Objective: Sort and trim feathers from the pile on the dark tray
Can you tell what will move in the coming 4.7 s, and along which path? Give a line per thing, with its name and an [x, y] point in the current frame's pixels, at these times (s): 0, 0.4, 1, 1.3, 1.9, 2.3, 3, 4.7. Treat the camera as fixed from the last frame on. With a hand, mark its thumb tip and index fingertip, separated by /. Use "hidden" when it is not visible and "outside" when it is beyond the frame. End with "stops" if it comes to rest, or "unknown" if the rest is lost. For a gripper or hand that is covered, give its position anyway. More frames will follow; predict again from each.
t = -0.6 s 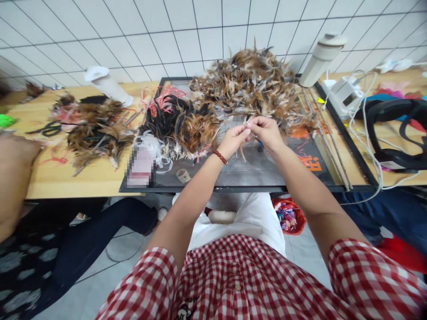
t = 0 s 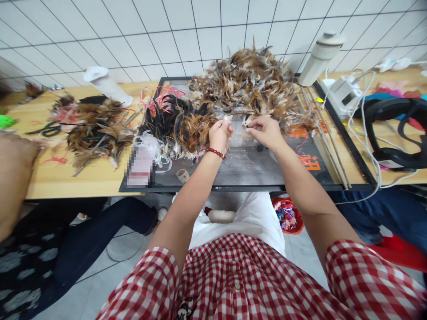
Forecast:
small bunch of feathers: [228, 127] [230, 127] [234, 128] [241, 133] [238, 131] [230, 129] [229, 131] [224, 130]
pale brown feather: [246, 124] [240, 122] [237, 127] [242, 132] hidden hidden hidden hidden
brown feather: hidden hidden hidden hidden hidden [242, 108] [258, 112] [182, 98]
left hand: [230, 118]/[229, 124] [235, 118]/[233, 123] [240, 118]/[238, 126] [250, 126]/[244, 136] [242, 122]/[241, 130] [231, 118]/[232, 125] [227, 120]/[229, 124] [229, 123]/[232, 123]
right hand: [246, 130]/[247, 128] [239, 122]/[244, 129] [237, 126]/[240, 127] [241, 124]/[241, 130] [240, 115]/[244, 118] [241, 112]/[240, 113] [255, 101]/[258, 109] [179, 97]/[183, 91]

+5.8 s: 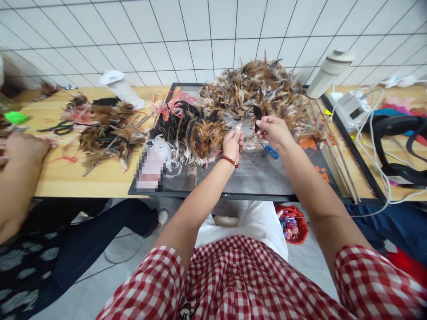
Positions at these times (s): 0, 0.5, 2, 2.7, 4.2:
small bunch of feathers: [238, 136] [235, 137] [248, 141] [251, 142] [246, 139]
black feather: [257, 116] [242, 130] [257, 143] [261, 148] [245, 144]
left hand: [241, 128]/[242, 133] [239, 130]/[240, 132] [258, 130]/[253, 137] [261, 130]/[258, 138] [251, 125]/[250, 128]
right hand: [249, 121]/[260, 124] [244, 132]/[253, 140] [249, 130]/[252, 131] [253, 130]/[255, 134] [246, 126]/[254, 137]

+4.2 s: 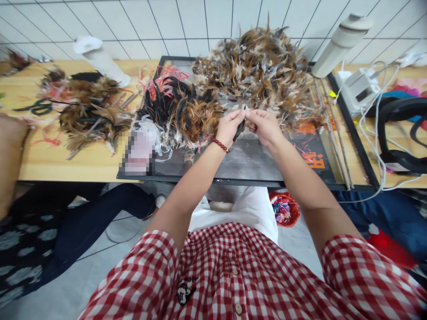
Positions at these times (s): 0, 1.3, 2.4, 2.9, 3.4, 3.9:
small bunch of feathers: [241, 122] [239, 119] [243, 120] [230, 116] [238, 118] [238, 119]
left hand: [247, 106]/[245, 110] [243, 104]/[244, 110] [249, 106]/[245, 119] [231, 101]/[232, 112] [242, 114]/[243, 121] [241, 114]/[243, 120]
right hand: [241, 107]/[250, 120] [237, 115]/[245, 123] [263, 92]/[260, 108] [249, 124]/[248, 125] [250, 115]/[242, 106] [290, 121]/[288, 121]

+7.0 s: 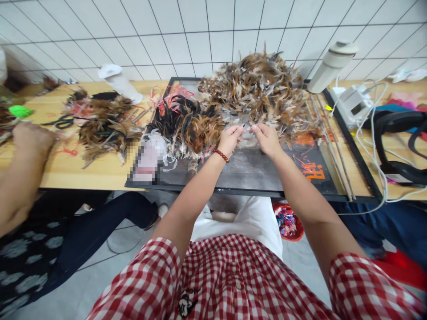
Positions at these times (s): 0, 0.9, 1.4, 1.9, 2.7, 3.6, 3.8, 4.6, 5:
small bunch of feathers: [240, 132] [232, 128] [235, 128] [239, 129] [244, 131] [232, 128] [231, 128] [239, 129] [240, 130]
thin pale feather: hidden hidden [256, 131] [244, 126] [246, 127] hidden hidden hidden hidden
thin pale feather: hidden hidden hidden hidden hidden [250, 124] [246, 126] [243, 127] [241, 126]
left hand: [246, 126]/[245, 133] [232, 116]/[233, 125] [237, 117]/[239, 126] [244, 122]/[243, 131] [254, 125]/[249, 134] [233, 115]/[233, 126] [231, 115]/[232, 125] [245, 121]/[243, 128] [248, 118]/[242, 133]
right hand: [253, 124]/[248, 134] [288, 136]/[286, 138] [259, 133]/[256, 137] [245, 124]/[241, 127] [241, 121]/[243, 129] [253, 128]/[247, 128] [249, 125]/[248, 126] [238, 125]/[247, 119] [240, 123]/[243, 122]

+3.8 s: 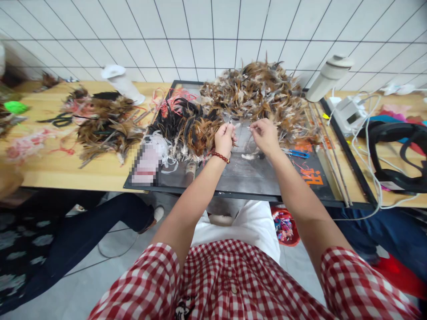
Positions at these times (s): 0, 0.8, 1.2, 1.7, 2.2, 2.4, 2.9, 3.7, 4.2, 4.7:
small bunch of feathers: [233, 132] [241, 132] [243, 134] [240, 134] [237, 135] [240, 134] [243, 136] [242, 135] [243, 135] [248, 138]
left hand: [234, 119]/[234, 129] [247, 125]/[245, 132] [250, 122]/[244, 137] [241, 127]/[242, 132] [239, 125]/[239, 131] [242, 125]/[242, 132] [246, 129]/[247, 132] [246, 127]/[244, 135] [247, 128]/[245, 136] [255, 131]/[251, 140]
right hand: [250, 129]/[250, 130] [240, 128]/[249, 124] [243, 127]/[245, 126] [239, 147]/[244, 140] [243, 135]/[240, 138] [246, 126]/[244, 128] [246, 127]/[245, 130] [251, 121]/[257, 127] [244, 134]/[243, 127] [249, 126]/[253, 131]

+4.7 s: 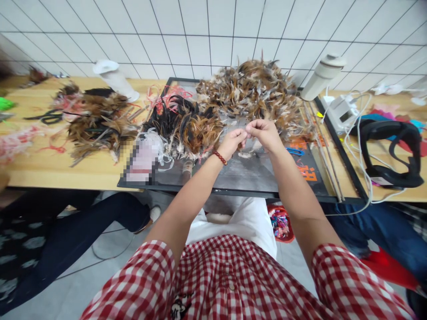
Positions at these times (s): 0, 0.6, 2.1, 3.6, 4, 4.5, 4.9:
small bunch of feathers: [244, 136] [233, 131] [241, 133] [239, 139] [238, 140] [232, 134] [240, 137]
tan feather with white down: hidden [263, 127] [245, 131] [242, 138] [239, 142] [232, 137] [241, 138]
left hand: [251, 129]/[247, 137] [238, 121]/[236, 130] [247, 126]/[241, 136] [245, 130]/[243, 133] [247, 126]/[245, 133] [232, 115]/[233, 122] [252, 124]/[246, 135]
right hand: [244, 124]/[249, 129] [259, 125]/[256, 127] [242, 126]/[240, 124] [248, 131]/[246, 128] [243, 124]/[247, 116] [237, 142]/[240, 144] [244, 125]/[242, 127]

